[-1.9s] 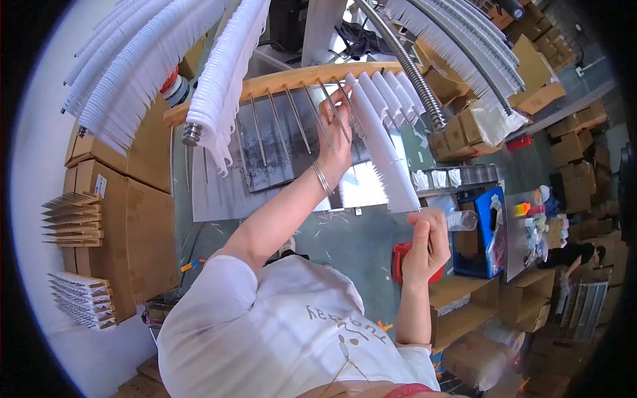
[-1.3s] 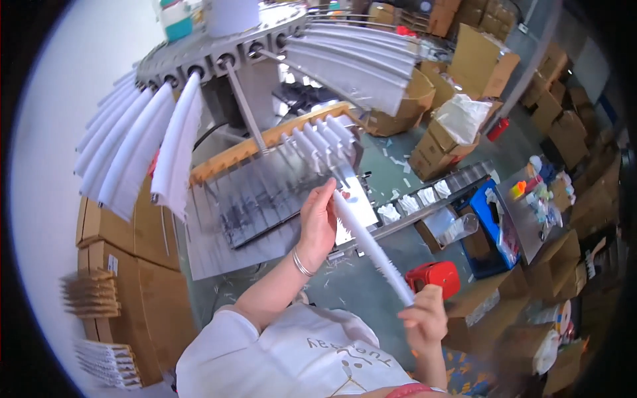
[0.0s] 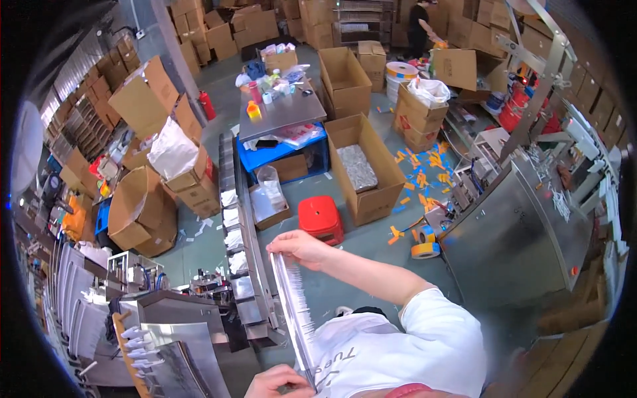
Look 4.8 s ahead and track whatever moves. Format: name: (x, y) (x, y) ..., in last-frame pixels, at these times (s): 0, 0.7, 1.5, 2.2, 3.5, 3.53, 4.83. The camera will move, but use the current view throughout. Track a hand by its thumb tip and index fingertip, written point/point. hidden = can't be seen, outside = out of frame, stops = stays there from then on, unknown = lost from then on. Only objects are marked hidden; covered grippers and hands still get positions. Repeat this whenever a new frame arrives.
long metal transfer rod: (292, 320) (239, 268) (143, 325) (116, 317) (111, 344) (113, 338) (141, 301)
bunch of white strips: (297, 318) (246, 279) (158, 335) (127, 357) (100, 374) stops
left hand: (308, 389)/(306, 387) (192, 346)/(185, 337) (134, 369)/(117, 366) (119, 373)/(95, 379) (136, 368)/(130, 374) (131, 365)/(126, 372) (125, 355)/(127, 364)
right hand: (272, 245)/(272, 251) (283, 197)/(280, 197) (247, 239)/(235, 236) (172, 308)/(156, 299) (135, 348)/(126, 328) (140, 342)/(131, 323) (230, 312)/(199, 289)

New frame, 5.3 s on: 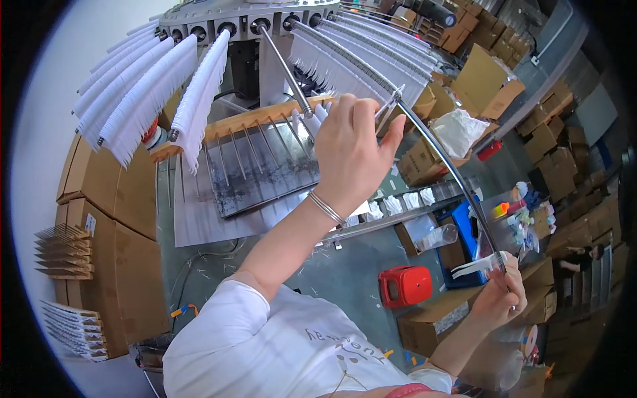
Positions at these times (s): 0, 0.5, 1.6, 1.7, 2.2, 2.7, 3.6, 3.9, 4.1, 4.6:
long metal transfer rod: (466, 192) (464, 190) (456, 183) (454, 181) (455, 182) (438, 217) (355, 229) (352, 204) (344, 194) (337, 175)
left hand: (400, 123)/(377, 115) (397, 119)/(378, 123) (391, 127)/(386, 130) (389, 125)/(384, 127) (387, 127)/(391, 129) (414, 228)/(419, 192) (357, 184)/(353, 162) (313, 187)/(304, 164) (304, 137)/(292, 122) (314, 179)/(317, 160)
right hand: (511, 306)/(508, 276) (514, 299)/(508, 272) (504, 288)/(495, 267) (504, 283)/(495, 265) (505, 281)/(494, 264) (500, 279)/(491, 268) (346, 300)/(355, 285) (391, 266)/(382, 264) (379, 256)/(373, 254) (369, 223)/(362, 222)

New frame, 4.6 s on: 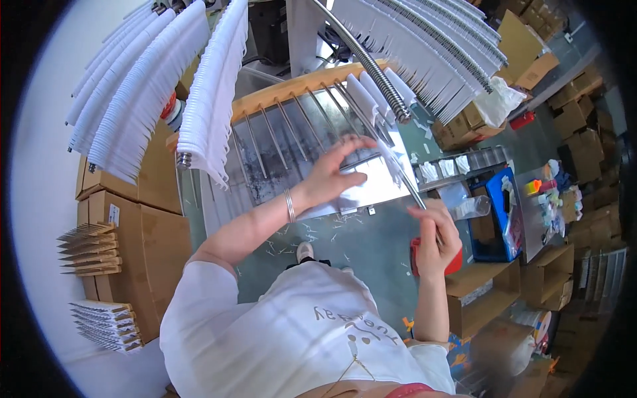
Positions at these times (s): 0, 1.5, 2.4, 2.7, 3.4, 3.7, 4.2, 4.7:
long metal transfer rod: (391, 159) (416, 147) (421, 252) (413, 273) (418, 294) (428, 297) (448, 308) (516, 245)
bunch of white strips: (364, 98) (409, 145) (430, 251) (425, 271) (432, 294) (444, 295) (465, 309) (519, 263)
left hand: (361, 158)/(363, 135) (345, 89)/(351, 84) (439, 176)/(441, 188) (462, 221)/(459, 232) (447, 261)/(444, 253) (427, 283)/(430, 272) (400, 337)/(398, 333) (468, 207)/(474, 199)
right hand: (426, 217)/(418, 214) (448, 196)/(442, 199) (397, 319)/(400, 313) (433, 314)/(438, 300) (474, 247)/(468, 244) (481, 250)/(474, 251) (500, 270)/(492, 268) (559, 291)/(557, 282)

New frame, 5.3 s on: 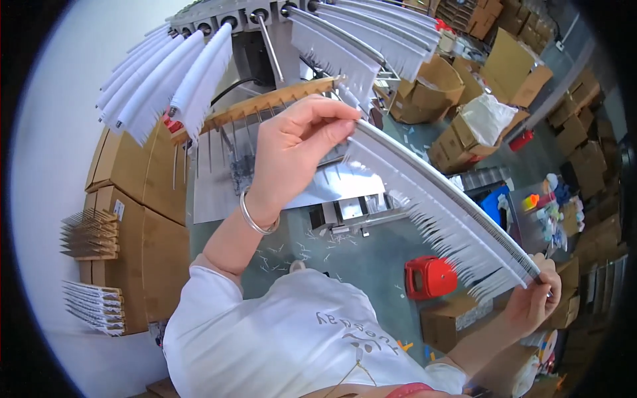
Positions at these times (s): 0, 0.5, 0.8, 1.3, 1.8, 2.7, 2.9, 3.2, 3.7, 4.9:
long metal transfer rod: (458, 193) (459, 183) (432, 188) (378, 166) (288, 74) (356, 164) (385, 197) (383, 207) (397, 199) (375, 199)
bunch of white strips: (443, 211) (441, 205) (417, 205) (312, 181) (274, 94) (269, 59) stops
left hand: (349, 129)/(356, 118) (330, 122)/(336, 108) (297, 104)/(310, 86) (272, 99)/(281, 69) (283, 175)/(276, 138) (295, 145)/(279, 128) (314, 117)/(288, 107) (306, 108)/(283, 114) (313, 124)/(290, 128) (296, 103)/(283, 102)
right hand: (546, 292)/(539, 278) (560, 296)/(553, 280) (526, 346)/(530, 322) (418, 356)/(433, 358) (338, 203)/(345, 176) (358, 376)/(386, 272) outside/(411, 355) outside/(394, 364) (416, 378)/(421, 342) (412, 367)/(414, 332)

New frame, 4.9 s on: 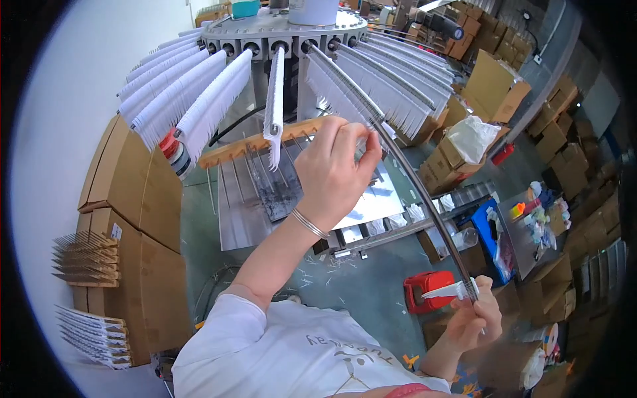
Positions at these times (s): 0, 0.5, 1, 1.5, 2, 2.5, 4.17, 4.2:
long metal transfer rod: (434, 214) (435, 219) (435, 214) (436, 219) (443, 219) (412, 285) (418, 176) (421, 178)
left hand: (369, 138)/(364, 137) (376, 150)/(369, 148) (371, 150)/(364, 147) (356, 145)/(353, 145) (396, 191)/(393, 188) (467, 262)/(478, 239) (385, 163)/(385, 159) (383, 161)/(383, 157)
right hand: (481, 329)/(475, 304) (479, 332)/(471, 305) (495, 318)/(482, 296) (499, 306)/(480, 284) (501, 298)/(487, 283) (477, 243)/(477, 224) (437, 204)/(433, 202) (441, 208)/(437, 205)

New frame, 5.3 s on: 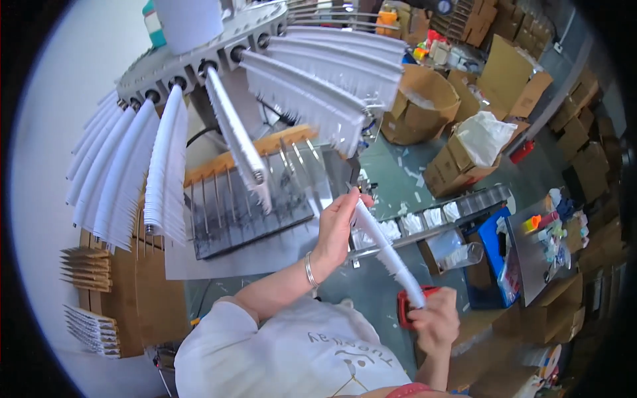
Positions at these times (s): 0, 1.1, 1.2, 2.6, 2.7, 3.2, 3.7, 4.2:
long metal transfer rod: (386, 246) (433, 300) (434, 291) (476, 109) (476, 102) (463, 86) (459, 87) (464, 90)
bunch of white strips: (384, 249) (438, 290) (440, 279) (477, 117) (477, 107) (464, 95) (461, 95) (467, 98)
left hand: (354, 192)/(369, 200) (468, 221)/(479, 236) (462, 215)/(465, 226) (442, 120)/(442, 117) (439, 109)/(439, 106) (440, 87)/(436, 82) (460, 79)/(456, 73) (462, 83)/(457, 79)
right hand: (412, 319)/(413, 315) (468, 223)/(461, 227) (472, 218)/(463, 221) (509, 101)/(505, 102) (511, 95)/(506, 96) (496, 84)/(490, 84) (489, 89)/(484, 88) (495, 90)/(487, 91)

